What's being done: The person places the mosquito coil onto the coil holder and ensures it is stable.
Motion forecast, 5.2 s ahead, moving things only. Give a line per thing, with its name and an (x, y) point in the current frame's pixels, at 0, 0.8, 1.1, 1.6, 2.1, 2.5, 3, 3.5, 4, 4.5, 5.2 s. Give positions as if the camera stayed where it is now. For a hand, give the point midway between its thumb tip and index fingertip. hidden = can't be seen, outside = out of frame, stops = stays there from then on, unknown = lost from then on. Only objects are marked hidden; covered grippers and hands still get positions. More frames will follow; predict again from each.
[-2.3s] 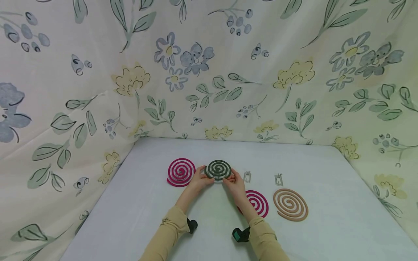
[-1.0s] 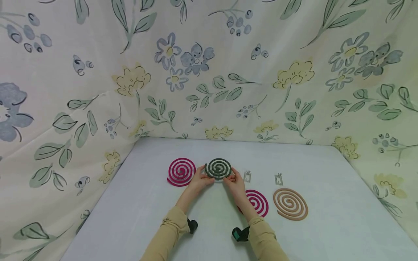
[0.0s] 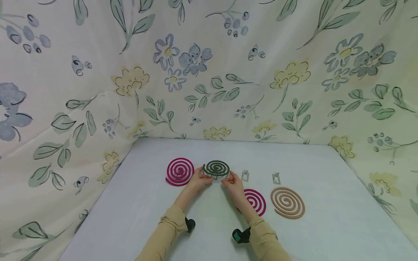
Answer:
magenta mosquito coil: (251, 202) (251, 202) (251, 202) (251, 202) (250, 203) (250, 202) (250, 203) (249, 200) (248, 185) (250, 172) (250, 167)
left hand: (208, 174) (213, 184) (221, 188) (235, 197) (237, 201) (238, 202) (237, 202) (236, 199) (236, 183) (235, 173) (240, 171)
right hand: (225, 176) (229, 185) (239, 185) (259, 197) (263, 207) (262, 208) (261, 207) (261, 203) (262, 189) (264, 178) (260, 174)

